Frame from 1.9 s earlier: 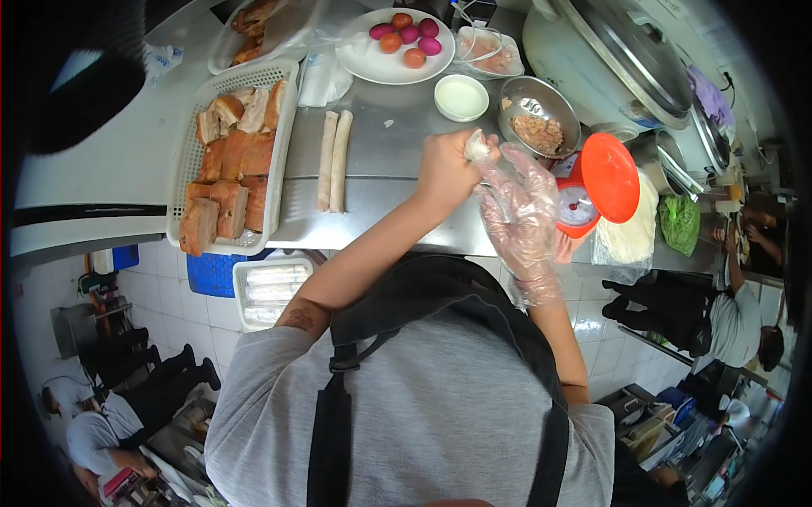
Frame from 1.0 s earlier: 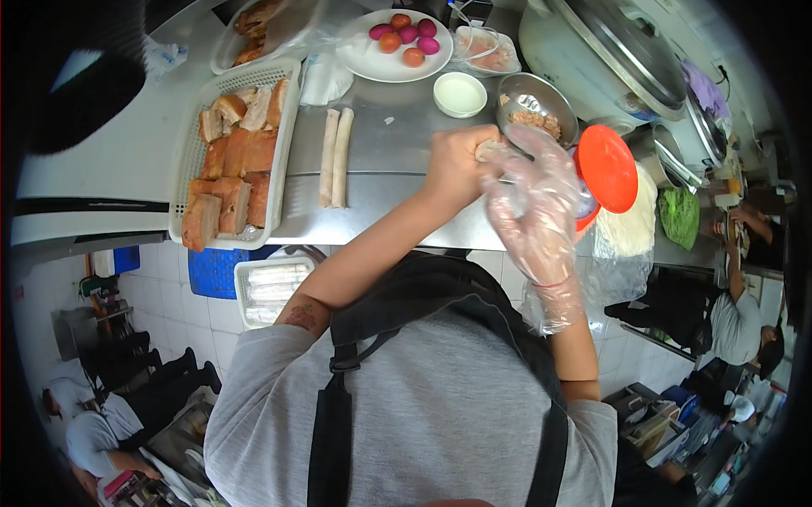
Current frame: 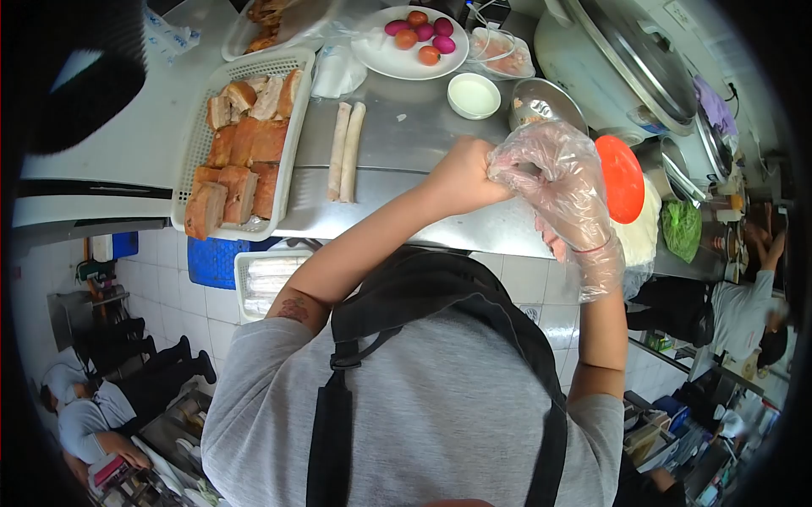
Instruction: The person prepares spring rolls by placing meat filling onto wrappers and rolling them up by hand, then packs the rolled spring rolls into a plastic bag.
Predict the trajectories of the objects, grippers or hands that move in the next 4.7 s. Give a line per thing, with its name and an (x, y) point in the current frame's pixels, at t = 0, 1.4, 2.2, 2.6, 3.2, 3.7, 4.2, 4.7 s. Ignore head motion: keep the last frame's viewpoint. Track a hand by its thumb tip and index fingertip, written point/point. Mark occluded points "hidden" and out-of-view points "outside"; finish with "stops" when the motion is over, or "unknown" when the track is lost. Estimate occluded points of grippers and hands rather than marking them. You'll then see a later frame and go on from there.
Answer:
spring roll: (490, 162) (501, 156) (487, 155) (469, 161) (460, 154) (461, 149) (462, 143) (480, 160)
left hand: (517, 186)/(512, 173) (528, 173)/(516, 167) (533, 156)/(534, 122) (511, 142)/(498, 145) (494, 170)/(467, 169) (496, 180)/(487, 157) (494, 151)/(482, 147) (503, 169)/(492, 164)
right hand: (505, 176)/(505, 155) (519, 168)/(519, 153) (457, 185)/(465, 159) (445, 177)/(454, 162) (508, 179)/(498, 160) (475, 158)/(462, 145) (496, 174)/(476, 143) (515, 183)/(478, 156)

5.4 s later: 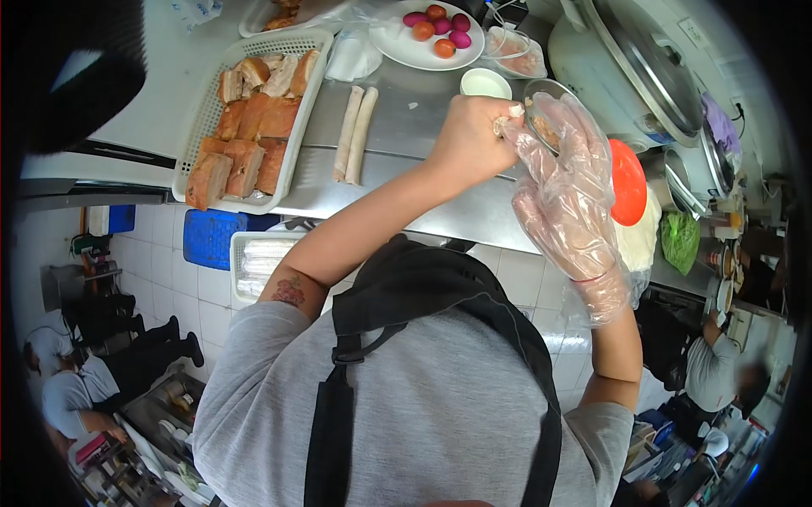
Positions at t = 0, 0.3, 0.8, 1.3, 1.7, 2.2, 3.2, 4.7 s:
spring roll: (501, 129) (507, 143) (500, 139) (492, 134) (486, 130) (439, 169) (368, 121) (368, 121)
left hand: (521, 134)/(511, 136) (528, 158)/(526, 154) (538, 161)/(532, 159) (516, 163)/(520, 151) (509, 151)/(501, 146) (478, 99)/(467, 134) (351, 0)/outside (384, 132)/(384, 115)
right hand: (532, 187)/(509, 133) (536, 177)/(520, 136) (523, 177)/(509, 138) (522, 176)/(504, 142) (524, 168)/(508, 128) (427, 170)/(437, 126) (402, 171)/(412, 147) (468, 134)/(483, 107)

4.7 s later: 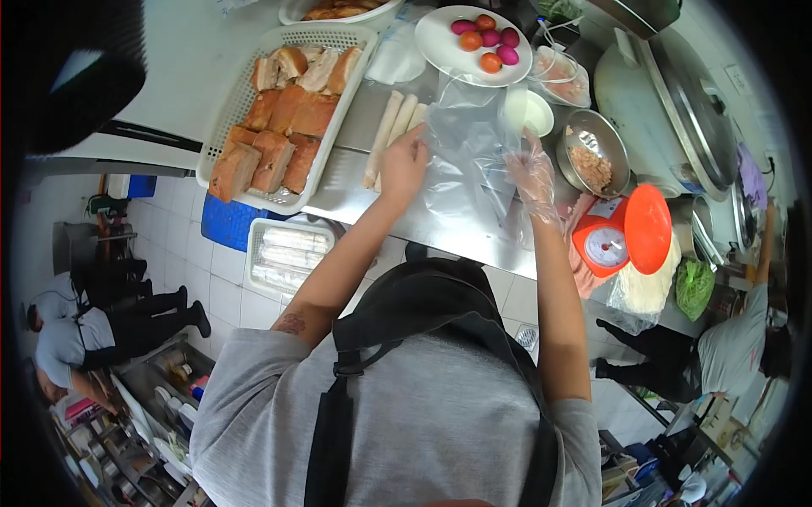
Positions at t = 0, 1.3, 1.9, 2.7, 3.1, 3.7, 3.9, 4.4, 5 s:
spring roll: (409, 137) (386, 171) (453, 222) (450, 227) (458, 220) (463, 207) (462, 204) (452, 208) (444, 225)
clear plastic sheet: (472, 152) (460, 164) (460, 164) (460, 164) (459, 162) (459, 155) (460, 152) (458, 153) (456, 166)
left hand: (421, 146)/(422, 127) (394, 168)/(397, 163) (427, 223)/(455, 208) (418, 239)/(420, 229) (422, 213)/(422, 206) (432, 219)/(448, 205) (432, 210)/(445, 193) (427, 209)/(436, 196) (408, 225)/(415, 204)
right hand: (504, 158)/(523, 131) (455, 214)/(453, 191) (479, 238)/(474, 218) (474, 243)/(485, 213) (487, 241)/(503, 218) (507, 215)/(507, 211) (514, 206)/(517, 194) (475, 222)/(477, 203) (483, 246)/(490, 232)

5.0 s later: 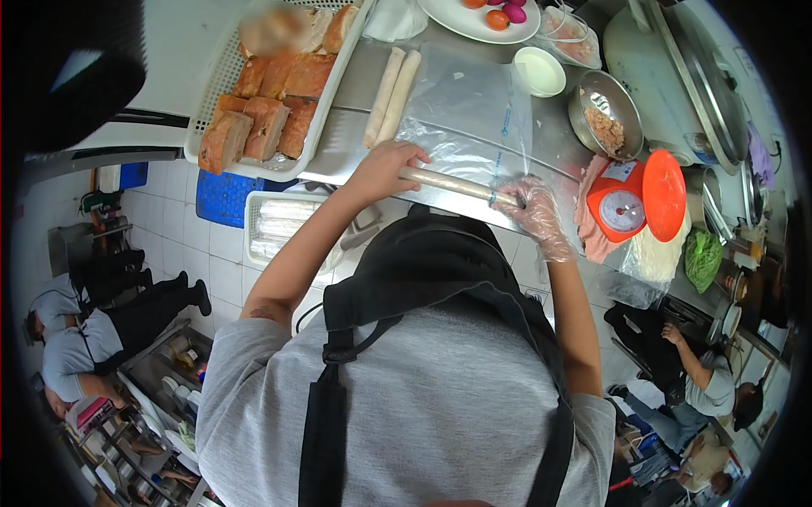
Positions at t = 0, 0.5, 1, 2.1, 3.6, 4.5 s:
spring roll: (457, 185) (449, 176) (444, 165) (460, 163) (446, 146) (462, 152)
spring roll: (397, 99) (397, 99) (401, 90) (464, 148) (448, 136) (465, 141)
spring roll: (382, 98) (382, 98) (382, 98) (382, 98) (369, 106) (467, 128)
left hand: (416, 186)/(423, 163) (406, 177)/(407, 160) (401, 112)/(397, 84) (439, 164)/(458, 137) (371, 110)/(361, 98) (443, 145)/(449, 116)
right hand: (496, 207)/(503, 193) (505, 191)/(519, 183) (492, 177)/(489, 164) (498, 161)/(493, 143) (505, 134)/(513, 94) (494, 150)/(491, 122)

